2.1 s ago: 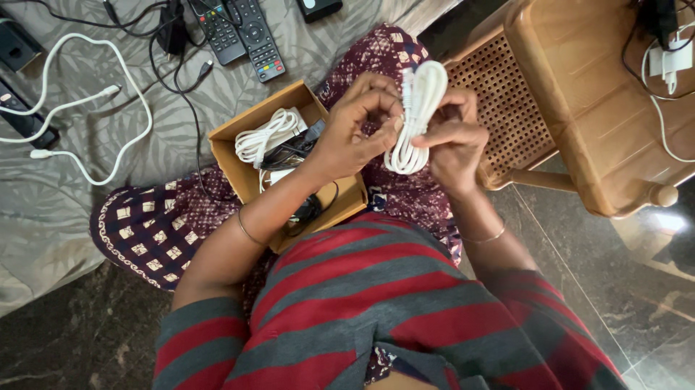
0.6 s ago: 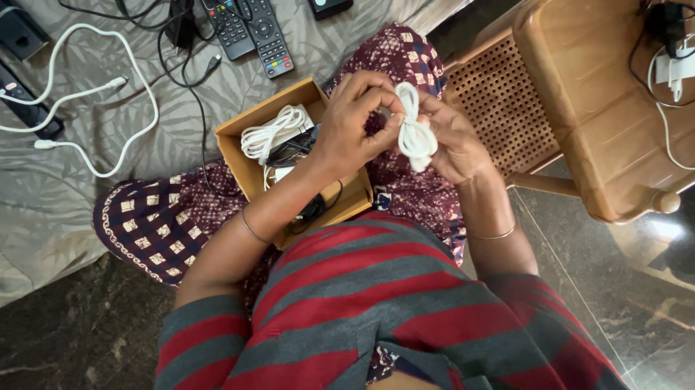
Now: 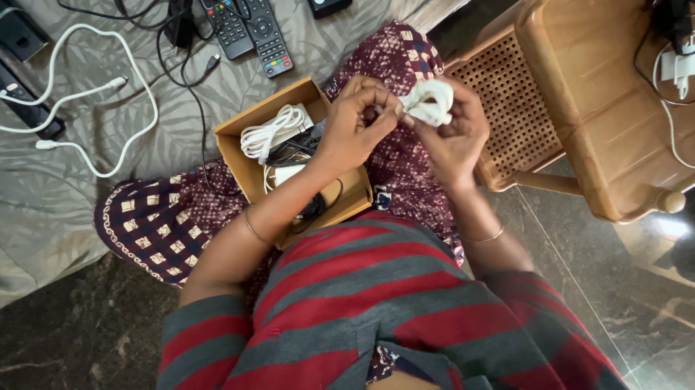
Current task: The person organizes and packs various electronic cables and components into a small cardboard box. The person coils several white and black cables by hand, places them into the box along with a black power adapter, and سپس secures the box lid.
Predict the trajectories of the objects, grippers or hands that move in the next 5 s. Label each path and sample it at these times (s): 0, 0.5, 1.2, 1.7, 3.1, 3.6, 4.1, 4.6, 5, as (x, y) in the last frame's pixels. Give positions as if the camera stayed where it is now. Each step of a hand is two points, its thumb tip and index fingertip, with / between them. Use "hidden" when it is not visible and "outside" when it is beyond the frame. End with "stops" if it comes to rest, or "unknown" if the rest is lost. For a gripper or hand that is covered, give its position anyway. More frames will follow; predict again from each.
coiled white cable: (427, 104) (404, 93) (420, 107) (414, 115) (418, 108) (410, 107) (403, 102) (390, 91) (387, 90)
left hand: (398, 115)/(397, 112) (384, 96)/(390, 91) (392, 115)/(392, 108) (395, 122)/(394, 79) (402, 132)/(396, 109) (395, 144)/(390, 98) (394, 127)/(388, 106) (384, 118)/(384, 96) (380, 116)/(378, 98)
right hand: (411, 115)/(437, 83) (383, 153)/(403, 134) (410, 122)/(413, 98) (409, 128)/(409, 100) (424, 88)/(413, 86) (425, 76)/(413, 74) (440, 79)/(409, 70) (421, 103)/(432, 63) (401, 123)/(401, 114)

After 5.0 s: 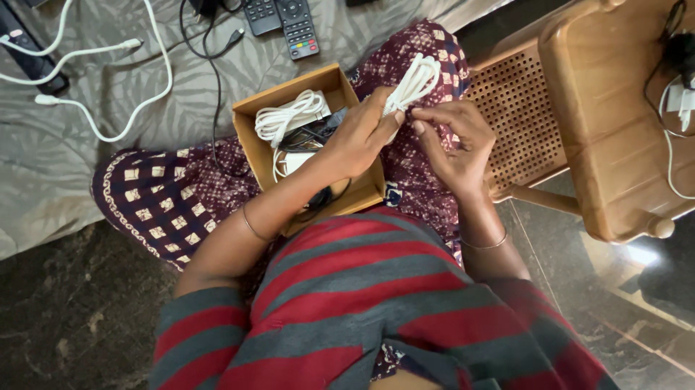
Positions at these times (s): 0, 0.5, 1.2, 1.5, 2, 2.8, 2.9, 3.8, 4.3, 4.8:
coiled white cable: (409, 90) (289, 108) (324, 134) (317, 135) (303, 143) (319, 142) (320, 141) (314, 134) stops
coiled white cable: (289, 117) (289, 117) (289, 117) (289, 117) (282, 121) (295, 117) (296, 113) (309, 181) (302, 172) (305, 178)
small open cardboard box: (308, 147) (308, 147) (308, 147) (308, 147) (302, 151) (317, 151) (319, 152) (325, 152) (318, 154) (314, 158)
left hand: (400, 115)/(398, 97) (276, 135)/(272, 112) (307, 149)/(299, 127) (300, 152)/(295, 138) (248, 117)/(243, 109) (294, 160)/(287, 153) (290, 157)/(285, 152) (289, 141)/(281, 128) (276, 135)/(272, 125) (246, 111)/(246, 104)
right hand: (421, 124)/(421, 116) (401, 116)/(399, 108) (379, 127)/(377, 121) (324, 140)/(310, 120) (314, 146)/(298, 130) (329, 115)/(308, 99) (331, 117)/(315, 100) (331, 184)/(324, 170) (322, 172)/(308, 167) (321, 183)/(311, 174)

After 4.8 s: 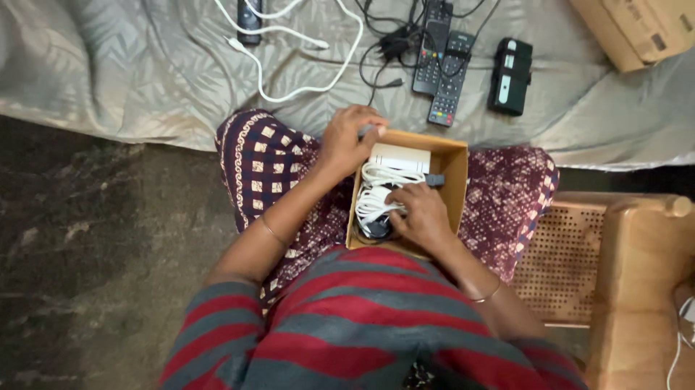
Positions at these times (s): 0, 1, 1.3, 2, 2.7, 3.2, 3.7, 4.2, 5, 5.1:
coiled white cable: (379, 204) (395, 203) stops
thick white USB cable: (309, 54) (326, 13) (337, 29) (363, 48) (415, 109) (380, 109) (384, 107) (521, 131) outside outside
black rectangular device with white strip: (510, 76) (510, 76) (510, 76) (510, 76) (510, 76) (510, 76) (510, 76) (510, 76) (540, 85) (539, 83)
left hand: (380, 129)/(381, 124) (404, 63)/(415, 52) (423, 89)/(431, 78) (430, 106)/(430, 96) (448, 159)/(447, 149) (442, 187)/(450, 178) (444, 178)/(448, 171) (471, 141)/(471, 132) (541, 96)/(571, 99) (531, 90)/(569, 89)
right hand: (392, 215)/(390, 203) (416, 105)/(428, 72) (441, 94)/(442, 81) (547, 89)/(533, 79) (568, 100)/(564, 105) (296, 73)/(306, 66) (351, 24)/(362, 14) outside outside outside

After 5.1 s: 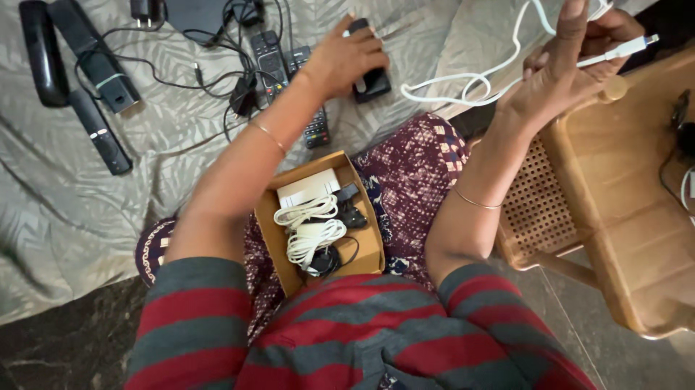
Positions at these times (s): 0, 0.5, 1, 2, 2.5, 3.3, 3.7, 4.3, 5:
thick white USB cable: (489, 78) (414, 76) (280, 119) (282, 121) (289, 119) (274, 118) (268, 107) (262, 103) (261, 100)
black rectangular device with white strip: (367, 63) (241, 111) (242, 135) (248, 144) (248, 144) (249, 151) (251, 158) (244, 163) (247, 163)
left hand: (354, 78)/(382, 59) (231, 122)/(230, 79) (191, 135)/(228, 108) (219, 146)/(226, 115) (228, 149)/(221, 123) (221, 144)/(225, 119) (223, 144)/(230, 126) (220, 147)/(228, 136) (225, 145)/(228, 136)
right hand: (584, 6)/(593, 26) (430, 11)/(456, 4) (257, 139)/(252, 118) (258, 139)/(255, 118) (275, 135)/(266, 112) (254, 131)/(247, 121) (254, 133)/(240, 130) (255, 139)/(229, 128) (257, 140)/(222, 123)

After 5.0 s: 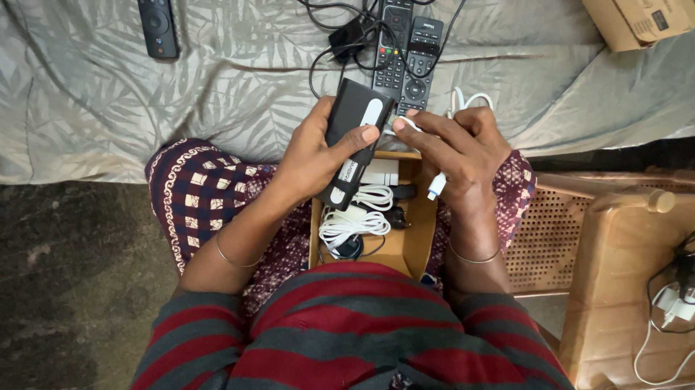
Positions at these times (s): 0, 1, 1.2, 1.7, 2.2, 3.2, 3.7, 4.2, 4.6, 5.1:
thick white USB cable: (456, 117) (442, 130) (443, 132) (445, 131) (444, 130) (416, 76) (437, 75) (436, 70) (441, 75) (430, 55)
black rectangular device with white strip: (353, 142) (355, 139) (353, 136) (361, 140) (360, 141) (301, 96) (340, 114) (354, 125) (386, 153) (395, 133)
left hand: (373, 130)/(362, 113) (374, 124)/(365, 109) (373, 125)/(364, 109) (377, 131)/(370, 107) (379, 130)/(370, 104) (265, 71)/(309, 68) (306, 91)/(362, 72) (343, 136)/(353, 49) (390, 178)/(375, 66) (400, 162)/(385, 64)
right hand: (415, 147)/(400, 116) (397, 147)/(418, 99) (400, 139)/(415, 110) (404, 131)/(419, 111) (403, 130)/(416, 111) (482, 100)/(484, 90) (624, 107)/(641, 95) (639, 99)/(646, 88) (611, 95)/(591, 90) (428, 154)/(421, 132)

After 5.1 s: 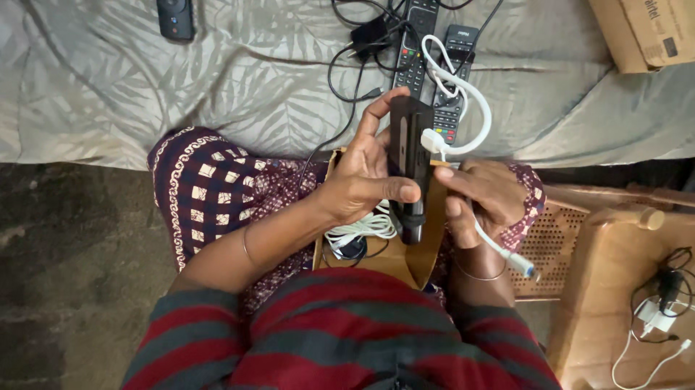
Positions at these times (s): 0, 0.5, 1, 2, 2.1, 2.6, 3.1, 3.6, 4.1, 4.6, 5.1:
thick white USB cable: (456, 92) (460, 92) (447, 77) (532, 129) (562, 149) (542, 221) (517, 226) (494, 129) (517, 48) (480, 85) (509, 97)
black rectangular device with white strip: (410, 165) (411, 171) (387, 151) (365, 145) (366, 153) (409, 214) (402, 219) (350, 138) (341, 122) (355, 147) (377, 184)
left hand: (415, 197)/(404, 91) (418, 199)/(407, 97) (387, 159)/(388, 81) (381, 152)/(351, 75) (392, 166)/(363, 85) (431, 234)/(422, 170) (417, 217)/(406, 172) (349, 118)/(342, 91) (341, 108)/(325, 70) (352, 130)/(345, 92) (360, 184)/(365, 131)
right hand: (446, 193)/(440, 169) (444, 197)/(442, 168) (519, 104)/(522, 93) (536, 152)/(537, 150) (561, 184)/(559, 178) (504, 238)/(512, 207) (453, 216)/(458, 206) (488, 170)/(484, 159) (559, 105)/(573, 91) (475, 117)/(537, 58) (429, 104)/(419, 93)

